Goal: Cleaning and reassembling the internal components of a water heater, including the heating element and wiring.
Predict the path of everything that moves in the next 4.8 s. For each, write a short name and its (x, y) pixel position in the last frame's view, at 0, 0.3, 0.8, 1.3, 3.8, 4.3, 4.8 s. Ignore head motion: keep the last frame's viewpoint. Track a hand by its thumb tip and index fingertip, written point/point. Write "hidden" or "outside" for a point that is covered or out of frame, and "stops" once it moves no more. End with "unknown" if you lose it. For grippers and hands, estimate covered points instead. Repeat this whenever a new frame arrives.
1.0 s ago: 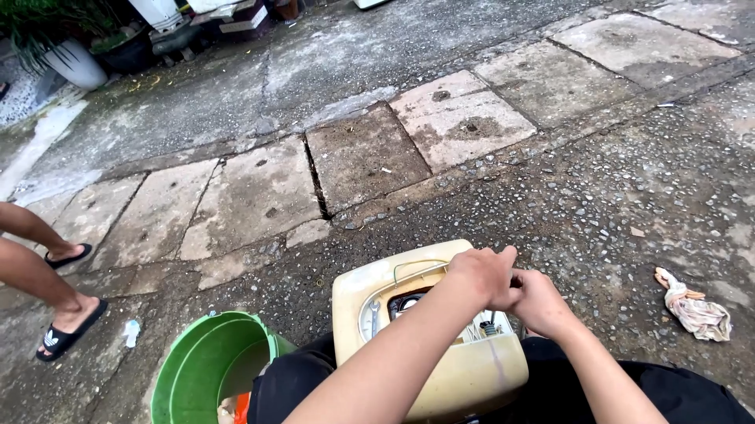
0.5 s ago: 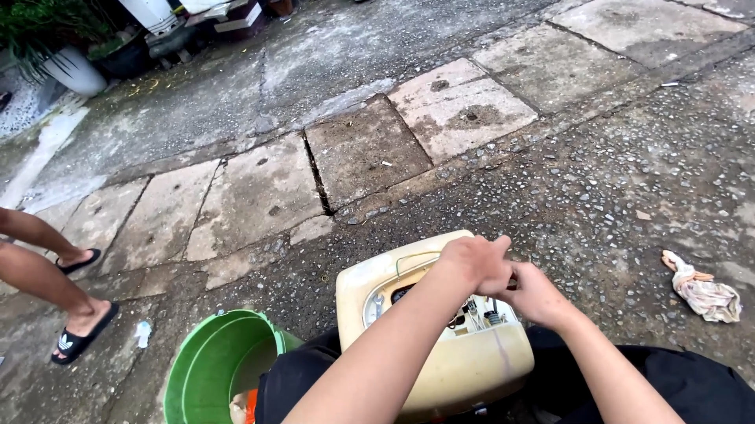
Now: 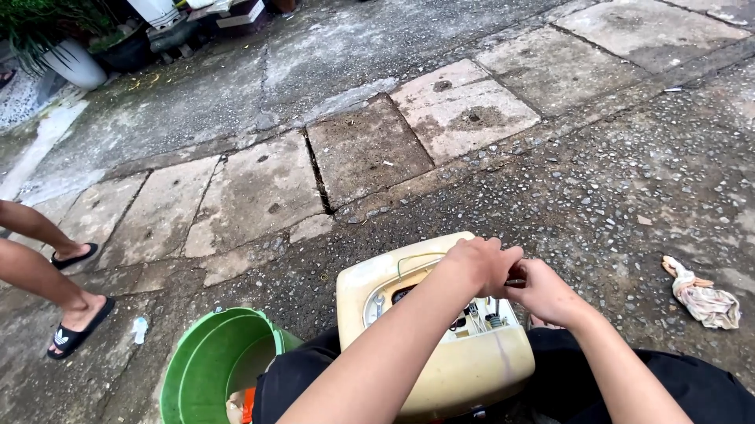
left hand: (513, 279)/(506, 266) (513, 258)/(492, 264) (505, 280)/(504, 263) (494, 277)/(502, 268) unknown
right hand: (498, 292)/(495, 284) (488, 297)/(501, 283) (488, 299)/(497, 294) (490, 299)/(488, 290) outside outside (738, 290)/(745, 278)

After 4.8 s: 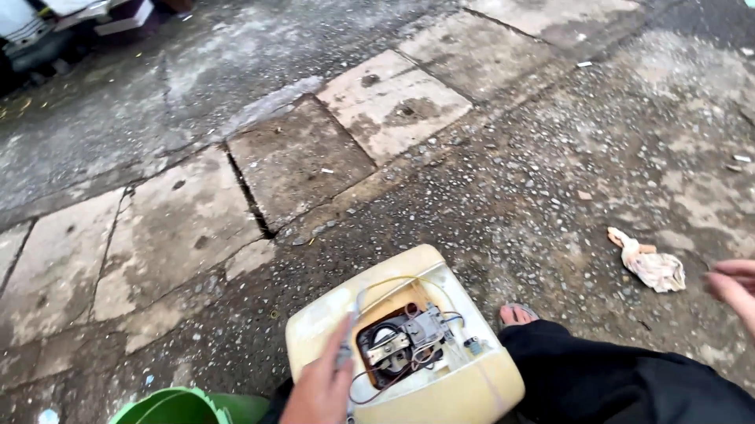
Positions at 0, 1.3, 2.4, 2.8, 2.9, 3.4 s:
small black wired component: (474, 346) (456, 338) (460, 342) (455, 337) (453, 337) (450, 341)
left hand: (340, 370)/(343, 322) (368, 368)/(380, 330) (368, 365)/(379, 330) (380, 380)/(398, 355) (391, 380)/(404, 360) (400, 377)/(407, 372)
right hand: (687, 277)/(691, 264) (460, 335)/(456, 333) (465, 342)/(454, 344) (474, 336)/(453, 334) (476, 337)/(452, 334) (475, 339)/(450, 340)

